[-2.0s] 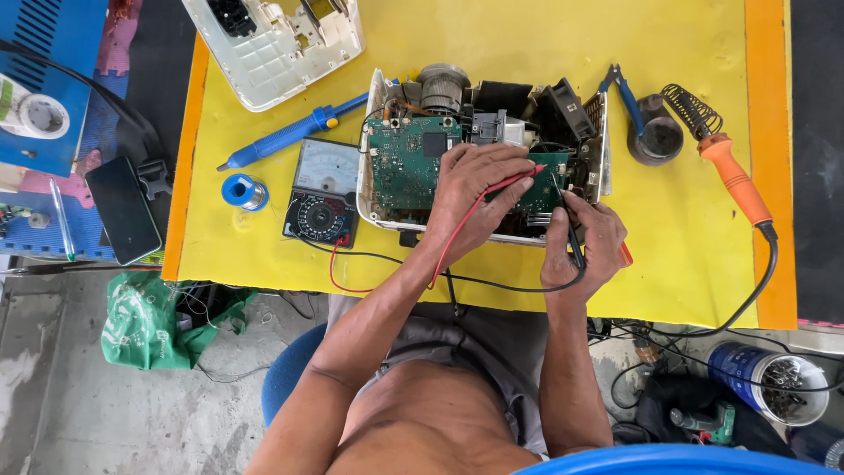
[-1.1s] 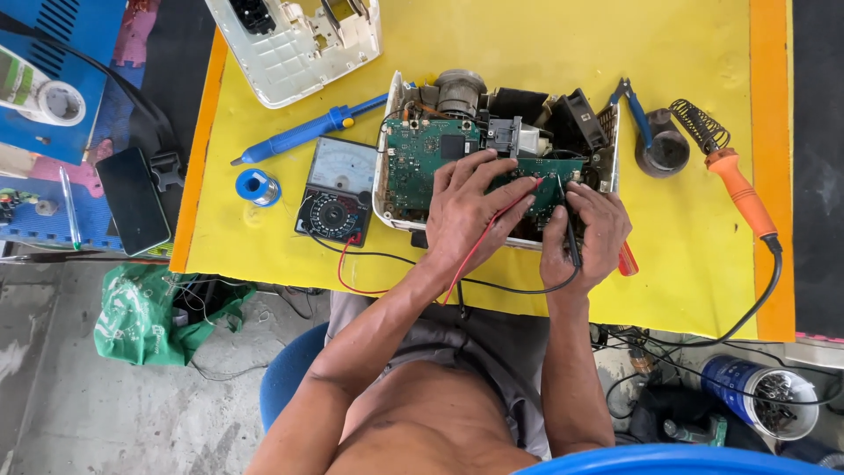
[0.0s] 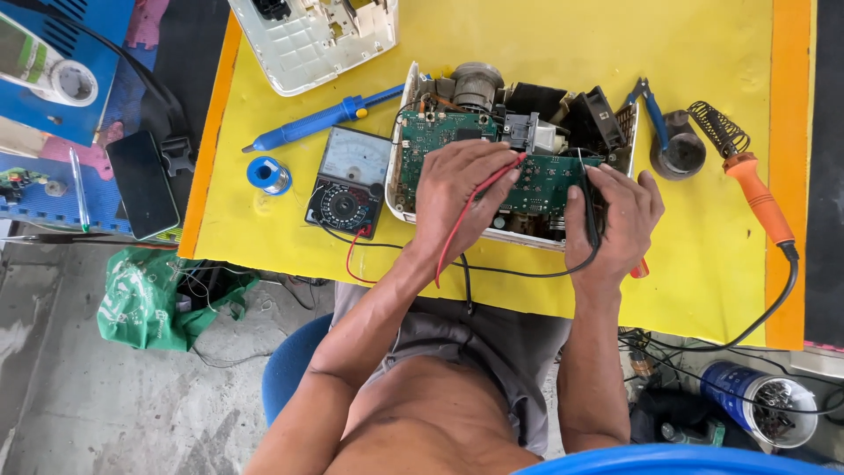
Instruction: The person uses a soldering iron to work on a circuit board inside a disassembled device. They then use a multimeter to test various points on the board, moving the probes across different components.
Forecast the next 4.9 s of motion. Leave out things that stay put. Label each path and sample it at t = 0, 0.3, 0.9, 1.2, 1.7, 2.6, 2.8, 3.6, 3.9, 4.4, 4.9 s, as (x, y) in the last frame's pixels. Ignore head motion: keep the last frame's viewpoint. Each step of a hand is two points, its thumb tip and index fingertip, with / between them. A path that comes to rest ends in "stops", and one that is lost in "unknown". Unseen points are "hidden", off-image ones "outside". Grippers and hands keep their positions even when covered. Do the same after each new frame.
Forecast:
red multimeter probe: (501, 173) (517, 168) (520, 169) (520, 170) (491, 193) (499, 195) (498, 196) (497, 196) (496, 197) (459, 265) (421, 150)
black multimeter probe: (588, 211) (583, 210) (580, 210) (580, 209) (556, 226) (551, 223) (551, 222) (552, 220) (548, 221) (519, 247) (588, 201)
left hand: (513, 173)/(518, 160) (532, 172)/(539, 160) (535, 172)/(542, 159) (535, 173)/(541, 158) (502, 192)/(509, 179) (510, 193)/(515, 179) (508, 194)/(514, 180) (508, 193)/(513, 181) (506, 195)/(511, 182) (478, 249)/(481, 236) (431, 152)/(431, 136)
right hand: (576, 185)/(592, 177) (571, 189)/(579, 179) (563, 188)/(568, 179) (563, 188)/(567, 177) (540, 205)/(547, 198) (533, 201)/(540, 195) (532, 202)/(540, 196) (533, 200)/(540, 191) (531, 202)/(539, 194) (505, 240)/(503, 220) (563, 200)/(594, 159)

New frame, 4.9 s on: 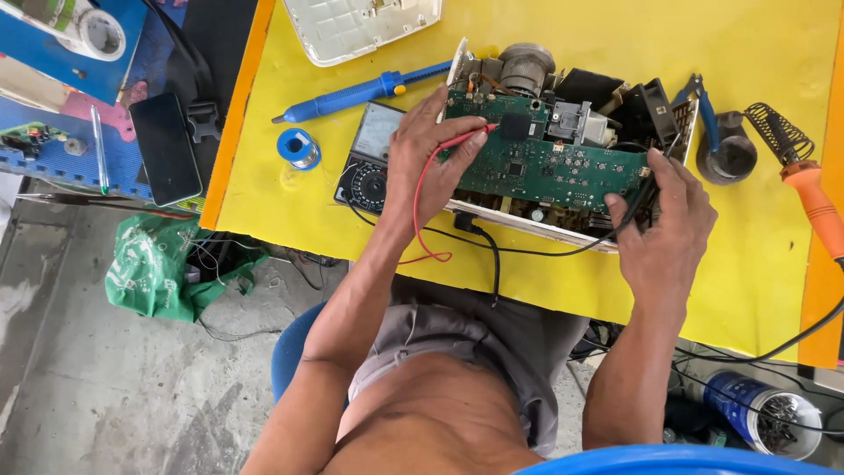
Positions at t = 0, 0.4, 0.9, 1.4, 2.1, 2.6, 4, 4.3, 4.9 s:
red multimeter probe: (468, 135) (477, 137) (462, 74) (439, 100) (458, 95) (454, 86) (452, 111) (457, 104) (467, 87)
black multimeter probe: (640, 201) (633, 201) (652, 207) (682, 196) (710, 154) (703, 166) (702, 212) (695, 184) (699, 213)
green circuit board: (538, 156) (537, 153) (546, 145) (557, 144) (578, 123) (570, 117) (564, 147) (569, 135) (572, 132)
left hand: (480, 137)/(481, 120) (490, 141)/(492, 125) (475, 76)/(478, 58) (447, 92)/(458, 82) (488, 85)/(484, 72) (489, 76)/(483, 62) (487, 104)/(484, 98) (501, 97)/(491, 93) (517, 84)/(504, 84)
right hand: (612, 198)/(653, 157) (608, 218)/(640, 164) (614, 213)/(650, 178) (658, 192)/(659, 181) (699, 149)/(682, 151) (676, 167)/(683, 161) (670, 199)/(696, 194) (684, 182)/(699, 176) (695, 181)/(708, 179)

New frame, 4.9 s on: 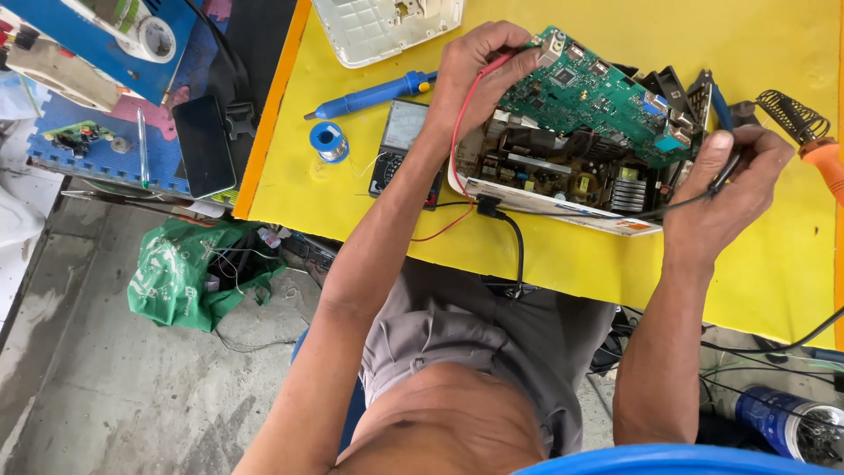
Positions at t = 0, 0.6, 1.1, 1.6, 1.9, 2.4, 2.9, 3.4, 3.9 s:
red multimeter probe: (496, 63) (454, 81) (470, 92) (470, 94) (471, 92) (465, 81) (472, 89) (606, 17) (544, 37)
black multimeter probe: (727, 170) (713, 168) (713, 163) (715, 159) (718, 163) (729, 150) (718, 145) stops
green circuit board: (597, 99) (584, 97) (589, 92) (593, 89) (595, 88) (599, 80) (598, 87) (620, 97) (615, 92)
left hand: (544, 58)/(531, 59) (484, 70)/(486, 61) (508, 88)/(499, 80) (499, 86)/(497, 78) (502, 81)/(500, 73) (497, 73)/(496, 73) (501, 81)/(496, 79) (589, 85)/(623, 13) (570, 50)/outside
right hand: (721, 136)/(732, 139) (700, 137)/(721, 134) (701, 135)/(720, 128) (697, 135)/(724, 124) (699, 134)/(730, 127) (716, 114)/(738, 109) (703, 113)/(717, 108) (705, 114)/(722, 106) (703, 118)/(729, 104)

